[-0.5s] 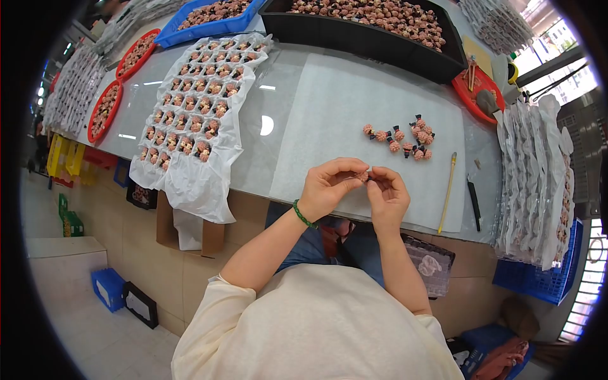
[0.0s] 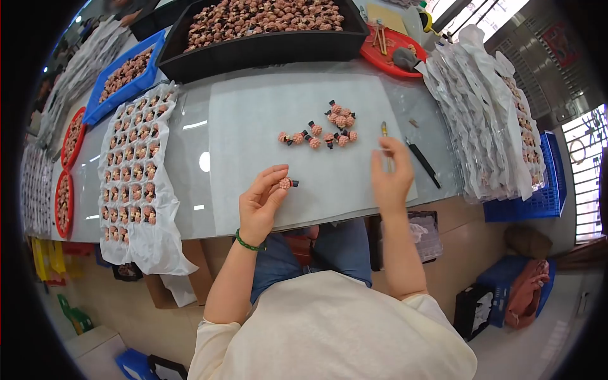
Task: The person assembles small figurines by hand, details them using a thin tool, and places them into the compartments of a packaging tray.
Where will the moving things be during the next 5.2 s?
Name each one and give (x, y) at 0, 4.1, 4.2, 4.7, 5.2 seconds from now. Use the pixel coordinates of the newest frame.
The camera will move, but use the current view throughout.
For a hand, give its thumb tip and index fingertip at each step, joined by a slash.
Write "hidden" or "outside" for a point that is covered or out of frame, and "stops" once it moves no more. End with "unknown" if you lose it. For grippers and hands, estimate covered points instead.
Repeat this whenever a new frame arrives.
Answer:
thin black detailing tool: (423, 162) (336, 189) (335, 188) (409, 153) (420, 167)
right hand: (378, 153)/(383, 140) (307, 189)/(307, 183) (306, 189)/(307, 183) (405, 144)/(405, 133) (376, 148)/(377, 135)

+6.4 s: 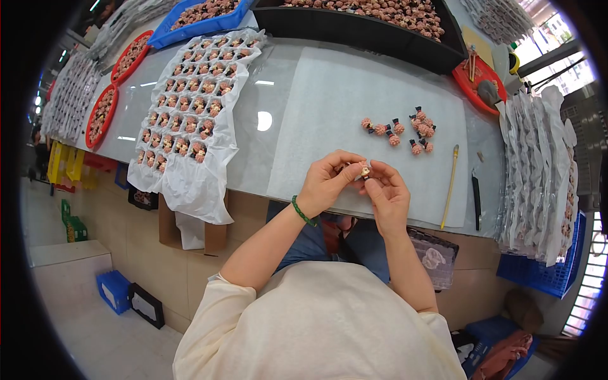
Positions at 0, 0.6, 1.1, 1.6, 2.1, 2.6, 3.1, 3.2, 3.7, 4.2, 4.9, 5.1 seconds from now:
pink-haired figurine with dark base: (364, 172) (364, 174) (370, 179) (361, 180) (249, 170) (168, 166) hidden hidden hidden (174, 168) stops
pink-haired figurine with dark base: (367, 124) (367, 124) (367, 124) (367, 124) (367, 124) (367, 124) (367, 124) (367, 124) (367, 124) (360, 157) (361, 163) (361, 163)
left hand: (357, 165)/(364, 161) (360, 171)/(366, 159) (357, 167)/(359, 152) (366, 186)/(367, 151) (195, 158)/(184, 142) (177, 170)/(167, 155) (185, 170)/(165, 156) (188, 168)/(167, 154) (183, 160)/(160, 143) (348, 157)/(351, 142) (354, 154)/(366, 151) (353, 154)/(365, 150)
right hand: (369, 180)/(371, 162) (367, 184)/(380, 164) (373, 181)/(381, 167) (376, 176)/(373, 170) (389, 173)/(370, 171) (389, 173)/(368, 171) (388, 175)/(368, 173) (388, 175)/(369, 174) (369, 155)/(369, 143) (363, 168)/(368, 149) (369, 174)/(375, 154) (368, 175)/(375, 153)

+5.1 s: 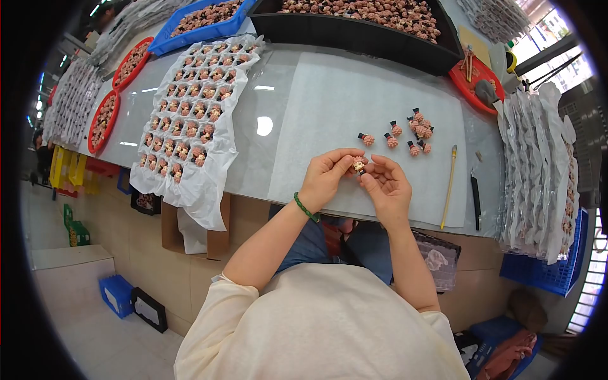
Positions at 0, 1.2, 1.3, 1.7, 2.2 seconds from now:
pink-haired figurine with dark base: (359, 165) (357, 164) (356, 163) (331, 159) hidden
pink-haired figurine with dark base: (367, 140) (367, 140) (367, 140) (365, 140) (365, 163)
left hand: (351, 156)/(363, 152) (351, 158)/(360, 149) (350, 157)/(359, 147) (335, 144)/(344, 135) (357, 161)/(366, 155)
right hand: (366, 176)/(372, 155) (365, 178)/(376, 157) (367, 177)/(376, 157) (368, 139)/(367, 122) (365, 169)/(374, 154)

